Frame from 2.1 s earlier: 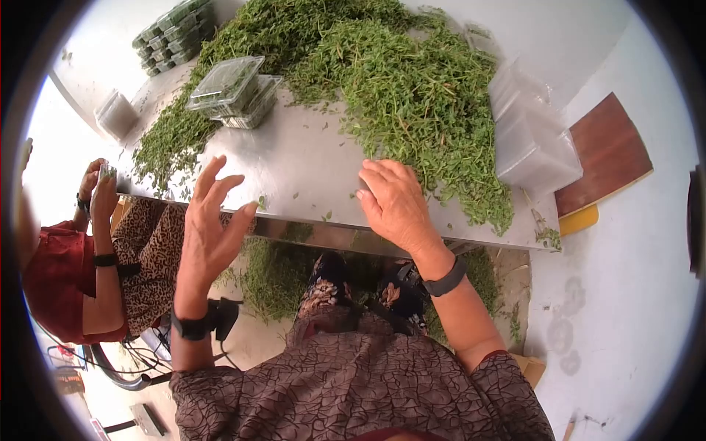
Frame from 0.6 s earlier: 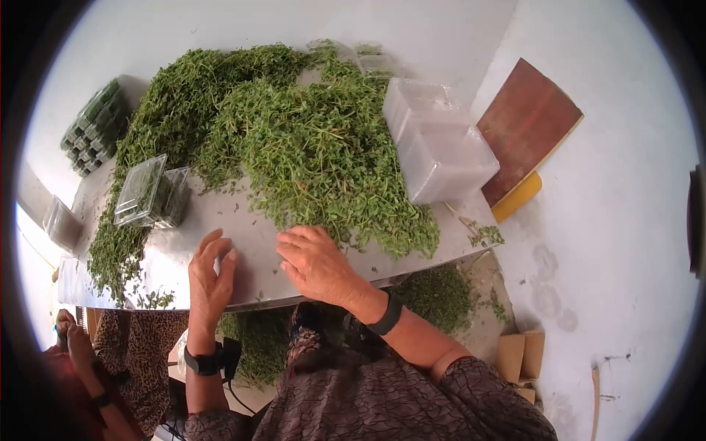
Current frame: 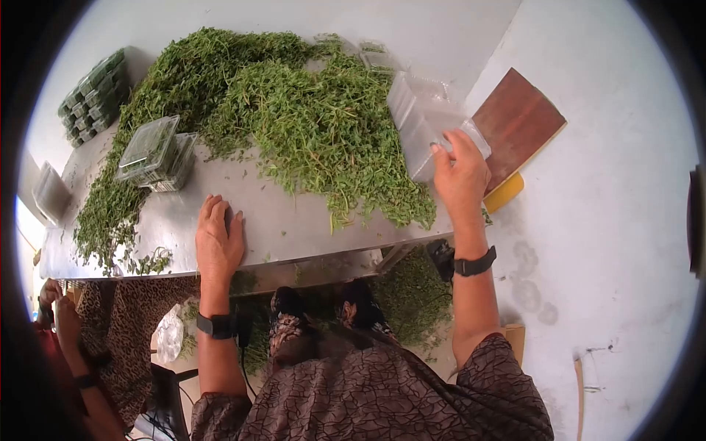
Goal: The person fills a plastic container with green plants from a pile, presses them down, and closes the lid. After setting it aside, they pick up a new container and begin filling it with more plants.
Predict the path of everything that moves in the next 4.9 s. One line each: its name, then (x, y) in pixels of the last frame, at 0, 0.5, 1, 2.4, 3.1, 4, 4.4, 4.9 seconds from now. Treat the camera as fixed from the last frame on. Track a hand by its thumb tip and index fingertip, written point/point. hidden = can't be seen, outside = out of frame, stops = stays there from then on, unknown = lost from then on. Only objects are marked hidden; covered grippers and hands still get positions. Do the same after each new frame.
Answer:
clear plastic clamshell container: (443, 119) (433, 115) (430, 109) (304, 206) (311, 255) (322, 241) (302, 236) (251, 221)
left hand: (234, 216)/(223, 204) (234, 217)/(225, 206) (234, 216)/(224, 204) (259, 234)/(244, 210) (255, 287)/(251, 244) (244, 302)/(220, 257) (243, 311)/(217, 267) (202, 291)/(171, 269)
right hand: (435, 148)/(446, 135) (436, 143)/(439, 141) (447, 119)/(451, 117) (298, 287)/(286, 278) (357, 257)/(381, 213) (402, 253)/(400, 260) (385, 265)/(385, 271) (333, 247)/(335, 259)

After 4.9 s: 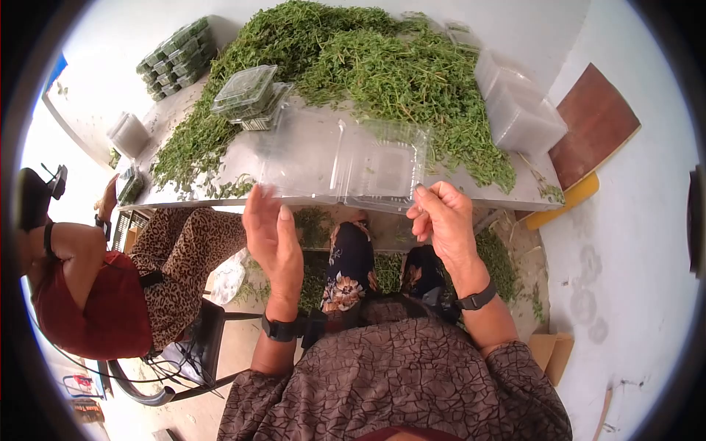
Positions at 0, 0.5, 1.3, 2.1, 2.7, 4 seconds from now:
clear plastic clamshell container: (342, 158) (323, 154) (303, 130) stops
bunch of green plants: hidden hidden hidden (383, 68) (383, 68) (440, 102)
left hand: (284, 208)/(256, 185) (335, 211)/(342, 180) (337, 181)/(345, 151) (369, 260)/(378, 246) (376, 243)/(382, 243) (377, 244)/(386, 243)
right hand: (419, 185)/(419, 199) (391, 171)/(388, 185) (410, 102)/(424, 59) (433, 64)/(435, 55) (417, 103)/(426, 65) (453, 109)/(449, 97)

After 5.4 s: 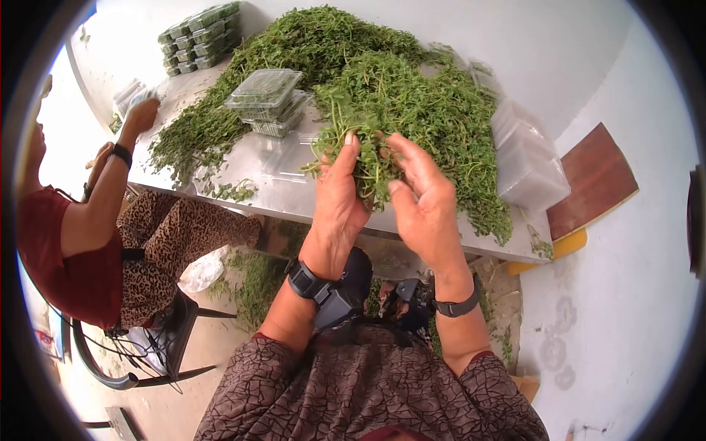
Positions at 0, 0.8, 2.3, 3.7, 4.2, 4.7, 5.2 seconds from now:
bunch of green plants: (359, 154) (308, 146) (341, 142) (333, 149) (317, 149) (359, 201) (421, 294)
left hand: (349, 134)/(368, 133) (286, 132)/(311, 128) (324, 125)/(358, 121) (313, 133)/(348, 123) (291, 138)/(320, 126) (336, 178)/(380, 176) (432, 279)/(445, 279)
right hand: (395, 181)/(394, 140) (365, 181)/(369, 170) (372, 172)/(379, 163) (378, 174)/(382, 161) (414, 156)/(418, 151) (426, 200)/(414, 193) (470, 240)/(397, 241)

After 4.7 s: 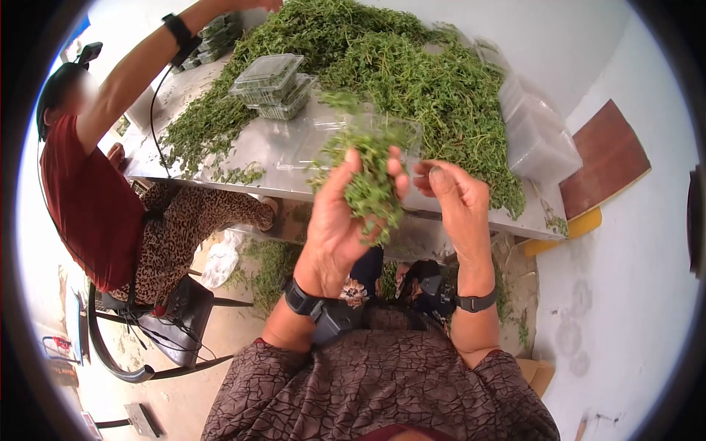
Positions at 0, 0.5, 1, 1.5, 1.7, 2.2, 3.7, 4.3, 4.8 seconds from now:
bunch of green plants: (364, 171) (430, 259) (419, 273) (410, 281) (401, 281) (422, 267) (335, 189) (416, 142) (467, 141)
left hand: (339, 149)/(383, 145) (442, 250)/(456, 251) (437, 264)/(450, 266) (420, 271)/(435, 264) (417, 270)/(428, 271) (432, 269)/(442, 266) (330, 174)/(335, 160) (410, 130)/(405, 125) (474, 148)/(471, 131)
right hand: (433, 169)/(421, 163) (479, 206)/(405, 211) (444, 247)/(394, 219) (405, 260)/(391, 234) (397, 241)/(384, 233) (446, 197)/(432, 205) (438, 105)/(435, 100) (468, 134)/(449, 123) (494, 135)/(463, 119)

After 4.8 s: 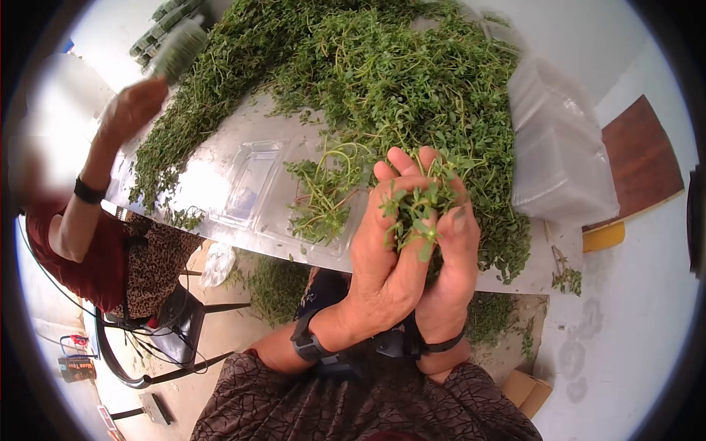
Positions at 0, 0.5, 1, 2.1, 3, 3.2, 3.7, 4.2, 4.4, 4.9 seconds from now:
bunch of green plants: (421, 204) (432, 208) (415, 233) (457, 227) (451, 199) (439, 158) hidden hidden hidden hidden
green plant sprig: hidden hidden hidden (309, 153) (253, 198) (258, 206) (291, 278) (301, 330) (303, 331) (289, 352)
left hand: (433, 216)/(434, 182) (442, 219)/(432, 164) (435, 254)/(388, 153) (296, 149)/(291, 150) (246, 204)/(274, 197) (251, 218)/(279, 210) (274, 276)/(290, 273) (295, 326)/(299, 337) (297, 329)/(300, 334) (281, 340)/(280, 342)
right hand: (461, 216)/(428, 151) (465, 216)/(431, 173) (438, 214)/(426, 197) (476, 198)/(462, 199) (455, 166)/(448, 167) (432, 131)/(426, 135) (289, 278)/(260, 225) (309, 338)/(295, 317) (313, 335)/(302, 321) (302, 348)/(299, 350)

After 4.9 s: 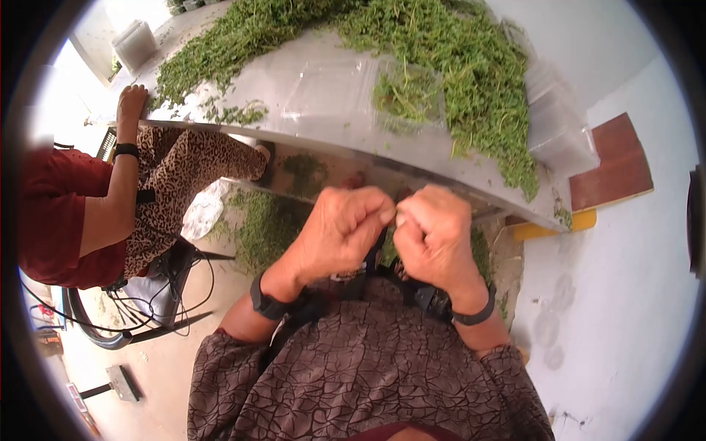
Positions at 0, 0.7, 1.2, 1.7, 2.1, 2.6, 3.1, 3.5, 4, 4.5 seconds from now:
green plant sprig: (393, 226) (404, 207) (393, 197) (384, 68) hidden hidden hidden hidden hidden hidden
small bunch of green plants: hidden hidden hidden hidden hidden (454, 70) (471, 56) (447, 55) (398, 48) (420, 84)
left hand: (386, 213)/(381, 218) (357, 161)/(366, 175) (390, 169)/(406, 172) (381, 51)/(389, 53) (454, 81)/(445, 61) (459, 104)/(469, 83) (464, 57)/(459, 49) (431, 41)/(437, 32) (387, 33)/(398, 28) (413, 88)/(416, 66)
right hand: (409, 219)/(409, 219) (421, 180)/(407, 183) (413, 179)/(403, 171) (416, 206)/(405, 211) (394, 218)/(392, 221) (395, 225)/(389, 229) (399, 231)/(394, 236) (402, 233)/(397, 236) (426, 234)/(418, 234) (445, 222)/(442, 216)

